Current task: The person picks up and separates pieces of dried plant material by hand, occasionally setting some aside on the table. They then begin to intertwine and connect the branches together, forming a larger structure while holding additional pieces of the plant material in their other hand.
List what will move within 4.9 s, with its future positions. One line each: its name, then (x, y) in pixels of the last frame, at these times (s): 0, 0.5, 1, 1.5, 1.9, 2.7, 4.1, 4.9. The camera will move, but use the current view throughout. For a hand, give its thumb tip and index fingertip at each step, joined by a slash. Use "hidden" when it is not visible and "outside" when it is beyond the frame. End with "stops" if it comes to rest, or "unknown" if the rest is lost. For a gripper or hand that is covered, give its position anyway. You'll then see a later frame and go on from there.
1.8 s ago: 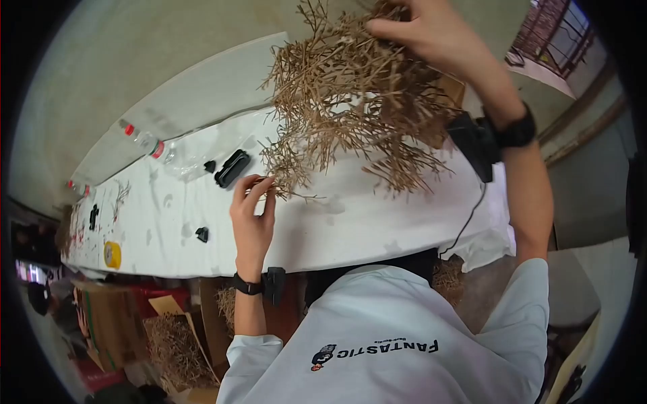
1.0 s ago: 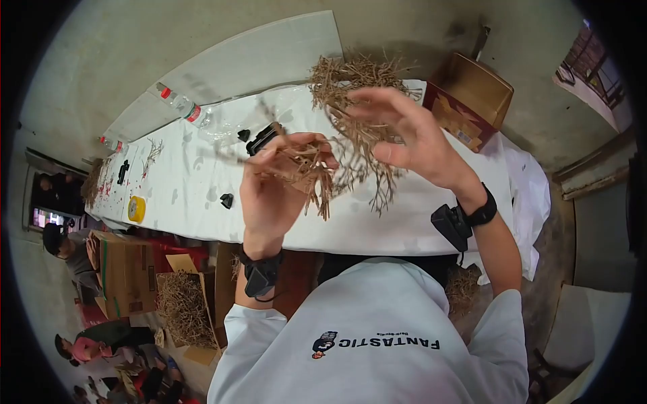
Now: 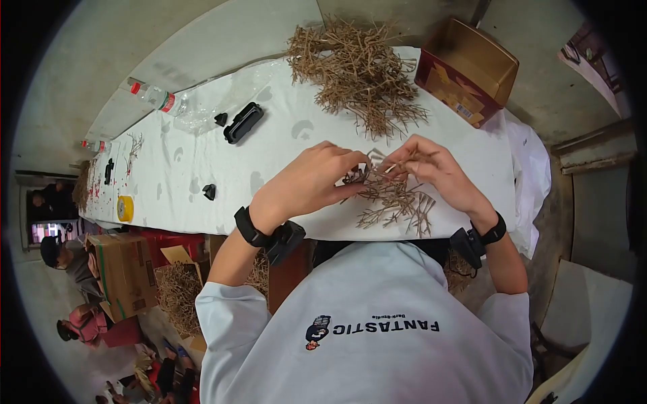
branching dried sprig: (392, 194) (409, 201) (394, 195) (397, 204) (399, 206) (400, 204) (430, 213) (431, 198)
small bundle of broken twigs: hidden hidden hidden hidden hidden hidden (311, 174) (370, 183)
left hand: (356, 187)/(364, 165) (373, 198)/(375, 192) (376, 200)/(365, 184) (367, 190)/(359, 181) (366, 186)/(367, 186) (361, 187)/(366, 188) (308, 179)/(308, 183) (368, 191)/(357, 182)
right hand: (405, 166)/(398, 163) (423, 154)/(412, 149) (390, 184)/(380, 155) (382, 194)/(392, 191) (382, 188)/(387, 185) (379, 185)/(392, 189) (401, 189)/(411, 191) (392, 164)/(385, 171)

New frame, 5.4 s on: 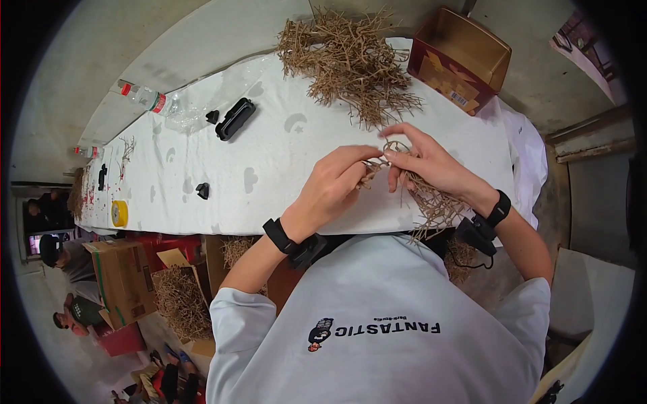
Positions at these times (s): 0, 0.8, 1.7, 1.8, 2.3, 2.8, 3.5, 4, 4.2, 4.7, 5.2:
branching dried sprig: (429, 192) (424, 191) (433, 200) (451, 178) (427, 181) (422, 175) (415, 163) (428, 171) (430, 172) (449, 169) (434, 168)
small bundle of broken twigs: (366, 174) (341, 160) (332, 168) (284, 157) (327, 170) (343, 150) (324, 143) (357, 162) (364, 176) (306, 162) (335, 151)
left hand: (364, 175)/(361, 176) (362, 161)/(345, 165) (339, 175)/(330, 171) (300, 163)/(297, 155) (340, 159)/(340, 171) (378, 149)/(371, 161) (362, 146)/(345, 151) (383, 167)/(383, 160) (373, 183)/(376, 181) (315, 173)/(317, 173) (347, 143)/(346, 145)
right hand: (387, 159)/(379, 153) (386, 173)/(390, 182) (396, 174)/(405, 176) (419, 150)/(422, 159) (405, 145)/(389, 139) (404, 149)/(393, 131) (409, 149)/(405, 143) (415, 151)/(400, 152) (413, 170)/(404, 177) (431, 140)/(426, 163) (412, 133)/(401, 152)

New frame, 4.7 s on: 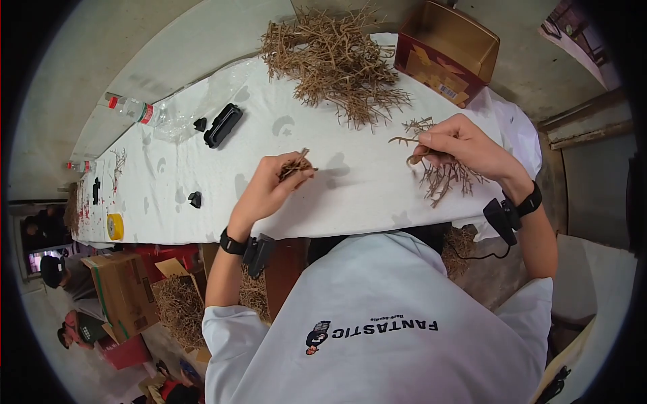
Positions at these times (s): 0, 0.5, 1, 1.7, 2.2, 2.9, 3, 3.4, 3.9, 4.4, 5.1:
branching dried sprig: (441, 166) (425, 165) (424, 170) (411, 160) (398, 168) (390, 169) (384, 158) (358, 147) (320, 165) (318, 166) (349, 215)
small bundle of broken twigs: (295, 166) (323, 154) (341, 157) (332, 156) (349, 145) (303, 143) (287, 140) (258, 141) (306, 218) (310, 207) (318, 228)
left hand: (305, 176)/(307, 176) (334, 144)/(334, 146) (356, 159)/(355, 156) (367, 174)/(346, 167) (380, 141)/(380, 143) (327, 138)/(331, 152) (312, 134)/(317, 149) (281, 126)/(282, 148) (329, 208)/(329, 208) (327, 195)/(334, 200) (338, 226)/(346, 231)
right hand: (420, 137)/(417, 160) (401, 131)/(391, 150) (395, 138)/(389, 160) (436, 81)/(398, 99) (448, 97)/(410, 97) (417, 146)/(416, 145) (422, 150)/(421, 148) (390, 170)/(390, 171) (342, 208)/(342, 203) (344, 208)/(342, 204) (333, 204)/(321, 188)

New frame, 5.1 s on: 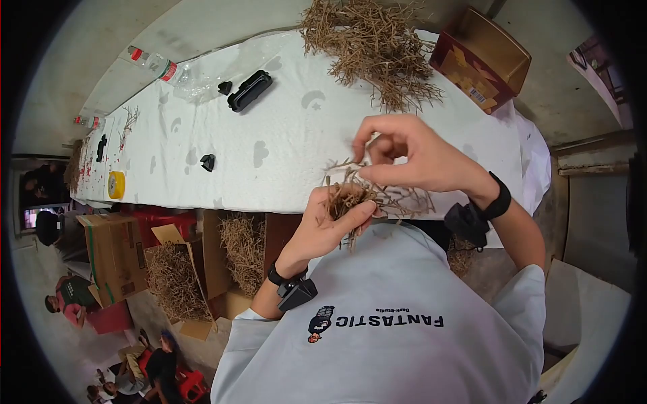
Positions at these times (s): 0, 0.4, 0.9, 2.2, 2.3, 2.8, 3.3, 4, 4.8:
branching dried sprig: (382, 190) (388, 176) (401, 149) (442, 177) (444, 178) (489, 180) (456, 177) (446, 176) (452, 170)
small bundle of broken twigs: (346, 201) (338, 188) (361, 192) (409, 157) (408, 160) (279, 125) (325, 144) (267, 153) (224, 238)
left hand: (368, 201)/(374, 207) (360, 183)/(367, 189) (385, 185)/(386, 191) (405, 158)/(417, 145) (401, 159)/(410, 148) (293, 124)/(292, 125) (336, 149)/(331, 140) (289, 148)/(282, 148) (232, 235)/(222, 232)
right hand: (371, 175)/(359, 158) (392, 144)/(389, 141) (432, 142)/(428, 136) (445, 128)/(440, 137) (444, 130)/(440, 138) (485, 138)/(485, 143) (465, 122)/(459, 134) (453, 129)/(448, 139) (479, 111)/(465, 115)

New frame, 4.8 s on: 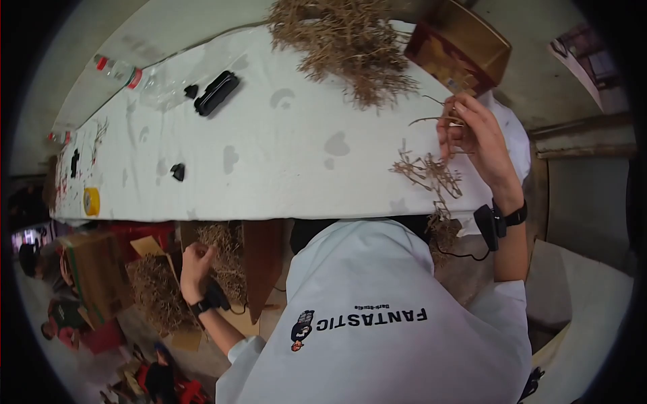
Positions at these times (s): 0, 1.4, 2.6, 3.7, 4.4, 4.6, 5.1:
branching dried sprig: (433, 167) (416, 153) (408, 185) (462, 179) (448, 172) (445, 188) (476, 194)
small bundle of broken twigs: hidden hidden hidden (291, 142) (381, 155) (374, 153) (291, 136)
left hand: (210, 244)/(199, 242) (402, 155)/(401, 137) (399, 188)/(397, 178) (298, 149)/(290, 155) (414, 167)/(384, 164) (401, 151)/(381, 159) (296, 137)/(297, 133)
right hand: (460, 105)/(445, 108) (425, 176)/(419, 126) (411, 186)/(409, 185) (449, 166)/(451, 175) (437, 136)/(434, 148) (430, 160)/(428, 172) (450, 175)/(450, 189)

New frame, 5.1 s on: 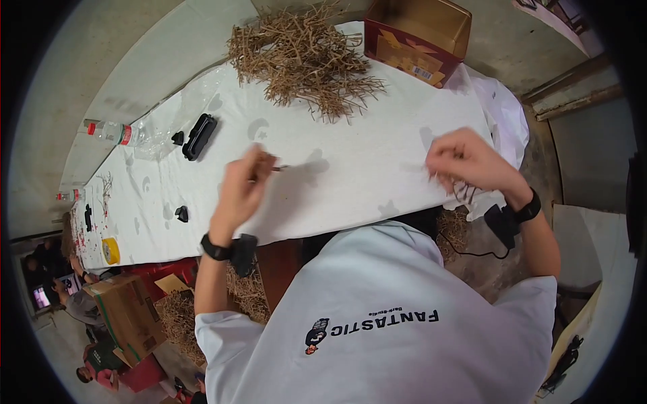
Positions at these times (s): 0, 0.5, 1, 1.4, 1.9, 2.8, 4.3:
branching dried sprig: (455, 184) (405, 160) (399, 154) (390, 179) (423, 149) (403, 157) (373, 150)
small bundle of broken twigs: (265, 167) (333, 159) (353, 155) (353, 184) (290, 174) (361, 150) (328, 145)
left hand: (270, 166)/(270, 163) (367, 179)/(362, 161) (376, 149)/(374, 149) (356, 183)/(362, 180) (320, 174)/(305, 176) (400, 165)/(381, 168) (366, 147)/(346, 151)
right hand: (422, 171)/(427, 185) (403, 109)/(390, 124) (397, 119)/(386, 119) (382, 183)/(389, 192) (410, 121)/(400, 132) (399, 130)/(386, 127) (375, 141)/(374, 136)

